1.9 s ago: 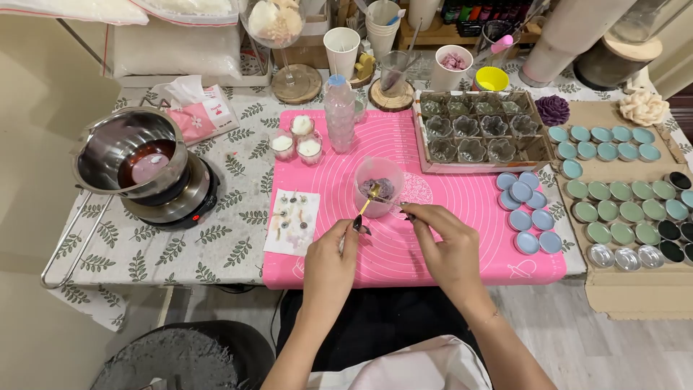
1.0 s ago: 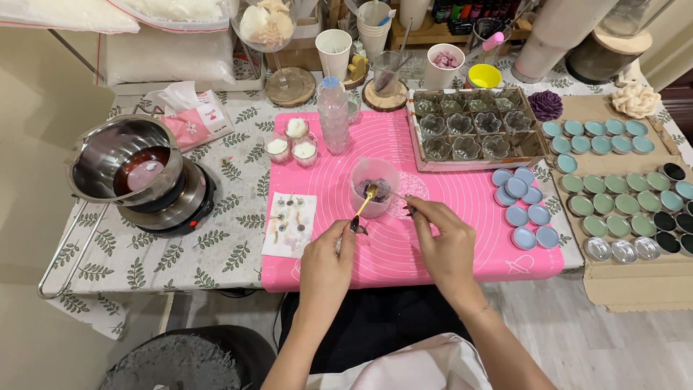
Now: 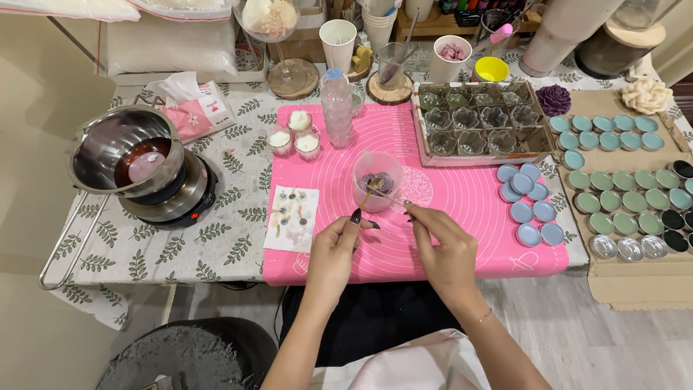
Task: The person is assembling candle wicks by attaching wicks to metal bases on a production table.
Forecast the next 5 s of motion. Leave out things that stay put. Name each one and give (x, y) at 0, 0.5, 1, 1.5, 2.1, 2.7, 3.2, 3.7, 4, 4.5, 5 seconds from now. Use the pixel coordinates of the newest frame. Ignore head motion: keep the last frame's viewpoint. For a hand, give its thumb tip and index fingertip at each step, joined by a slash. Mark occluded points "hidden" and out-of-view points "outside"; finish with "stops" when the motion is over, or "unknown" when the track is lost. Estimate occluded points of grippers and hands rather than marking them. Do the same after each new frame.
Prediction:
wooden stir stick: (393, 199) (401, 194) (397, 198) (400, 189) (398, 191) (402, 189) (401, 189) (402, 191) (403, 191) (406, 189) (400, 192)
left hand: (356, 221)/(372, 228) (352, 223)/(370, 229) (352, 224)/(368, 229) (353, 224)/(370, 230) (353, 223)/(362, 228) (351, 223)/(354, 222) (351, 221)/(362, 228) (353, 223)/(363, 228) (352, 224)/(362, 230) (358, 227)/(356, 235) (359, 229)/(363, 237)
right hand: (417, 219)/(409, 203) (424, 213)/(418, 196) (417, 214)/(409, 198) (426, 209)/(420, 194) (422, 207)/(416, 193) (426, 207)/(420, 189) (428, 209)/(421, 191) (426, 209)/(417, 191) (429, 207)/(421, 190) (436, 210)/(431, 193) (429, 210)/(421, 192)

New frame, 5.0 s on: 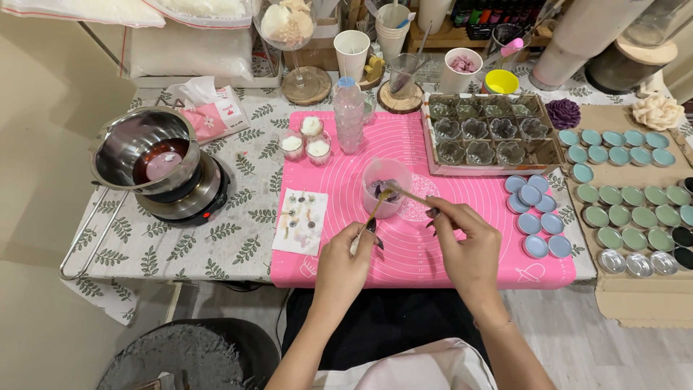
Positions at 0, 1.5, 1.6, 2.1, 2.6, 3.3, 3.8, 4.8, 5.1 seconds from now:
gold spoon: (375, 211) (369, 210) (368, 210) (336, 91) hidden hidden hidden hidden hidden
wooden stir stick: (412, 196) (412, 205) (410, 201) (456, 211) (475, 225) (450, 183) (437, 176) (436, 183) (379, 183)
plastic measuring cup with purple wax: (386, 187) (386, 187) (386, 187) (386, 187) (386, 187) (386, 187) (393, 186) (338, 179) (266, 166)
left hand: (370, 231)/(373, 240) (359, 221)/(353, 240) (358, 223)/(354, 242) (323, 130)/(323, 96) (401, 15)/(402, 13) (406, 143)/(389, 91) (410, 205)/(373, 161) (355, 195)/(309, 161) (280, 175)/(233, 156)
right hand: (440, 215)/(432, 197) (433, 225)/(427, 208) (433, 225)/(430, 208) (476, 241)/(468, 232) (499, 251)/(489, 243) (486, 197)/(479, 193) (466, 195)/(462, 178) (467, 206)/(461, 188) (406, 199)/(395, 182)

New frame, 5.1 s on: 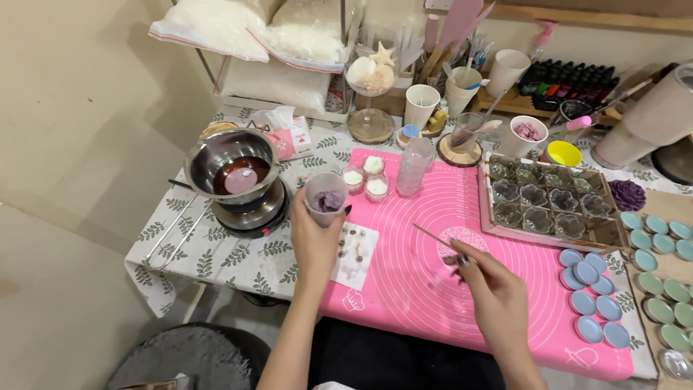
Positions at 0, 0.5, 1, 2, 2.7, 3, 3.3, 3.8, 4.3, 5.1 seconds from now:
wooden stir stick: (435, 237) (335, 179) stops
white paper cup: (420, 105) (420, 105) (420, 105) (421, 78) (418, 276) (434, 282) (461, 296) (475, 247) (528, 265) (431, 248)
bunch of wicks and metal bases: hidden hidden hidden hidden (410, 272) (423, 280) (449, 294) (475, 249) (523, 265) (442, 261)
left hand: (343, 212)/(306, 187) (331, 229)/(302, 187) (358, 265)/(328, 229) (370, 248)/(354, 224) (425, 288)/(394, 226) (445, 299)/(419, 253) (466, 319)/(438, 264) (423, 252)/(413, 221) (471, 300)/(468, 254) (399, 236)/(417, 219)
right hand: (465, 262)/(455, 241) (341, 161)/(333, 168) (373, 236)/(375, 225) (428, 90)/(430, 88) (458, 307)/(440, 278) (425, 318)/(466, 277) (438, 318)/(455, 283) (469, 271)/(500, 239) (498, 279)/(527, 259) (451, 263)/(436, 228)

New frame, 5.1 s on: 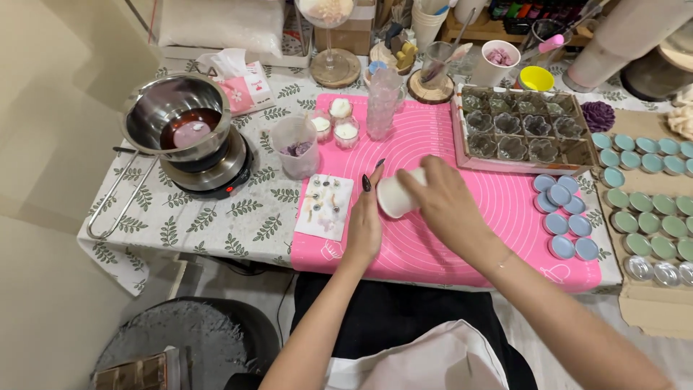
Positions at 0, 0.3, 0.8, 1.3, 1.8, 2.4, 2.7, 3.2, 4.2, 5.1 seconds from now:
white paper cup: (401, 193) (389, 187) (469, 182) (484, 190) stops
bunch of wicks and metal bases: (415, 206) (382, 210) (396, 200) stops
left hand: (364, 184)/(383, 164) (358, 181)/(373, 166) (374, 185)/(381, 166) (366, 185)/(377, 169) (397, 198)/(381, 168) (399, 196)/(392, 168) (406, 203)/(395, 171) (395, 194)/(391, 172) (385, 196)/(389, 191) (404, 208)/(401, 196)
right hand: (422, 205)/(403, 170) (413, 183)/(387, 161) (449, 207)/(480, 168) (453, 235)/(487, 221) (424, 227)/(427, 221) (421, 205)/(417, 192) (420, 205)/(417, 189) (428, 177)/(427, 171) (401, 204)/(400, 195) (407, 199)/(406, 187)

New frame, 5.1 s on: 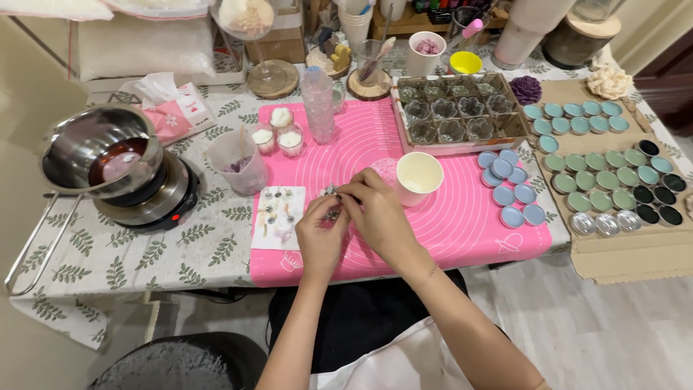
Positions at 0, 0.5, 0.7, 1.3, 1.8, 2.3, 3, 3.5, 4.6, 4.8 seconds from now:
left hand: (347, 208)/(342, 197) (354, 210)/(328, 185) (333, 202)/(310, 182) (317, 199)/(301, 182) (321, 199)/(309, 182) (322, 200)/(309, 183) (317, 201)/(312, 183) (318, 200)/(313, 184) (328, 197)/(324, 179) (326, 197)/(321, 179)
right hand: (343, 199)/(341, 187) (358, 186)/(350, 174) (432, 145)/(431, 134) (354, 162)/(361, 161) (403, 145)/(402, 143) (360, 207)/(361, 199) (374, 218)/(376, 211) (392, 175)/(396, 176) (405, 166)/(402, 157) (416, 170)/(413, 157)

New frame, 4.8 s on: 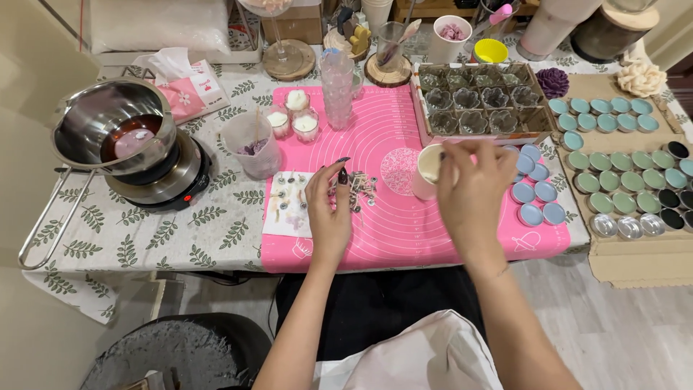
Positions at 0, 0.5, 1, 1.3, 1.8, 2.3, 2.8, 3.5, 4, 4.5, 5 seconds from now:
left hand: (347, 184)/(343, 166) (347, 184)/(343, 166) (368, 194)/(368, 169) (359, 193)/(348, 167) (340, 188)/(327, 166) (337, 185)/(328, 166) (334, 185)/(330, 166) (324, 184)/(329, 170) (323, 181)/(329, 168) (325, 183)/(330, 169) (346, 204)/(344, 184)
right hand: (445, 162)/(443, 148) (381, 198)/(382, 196) (391, 198)/(386, 198) (442, 161)/(439, 146) (376, 214)/(377, 206) (435, 168)/(438, 160) (365, 214)/(366, 208) (442, 151)/(444, 142) (376, 220)/(376, 215) (382, 187)/(375, 177) (392, 205)/(395, 198)

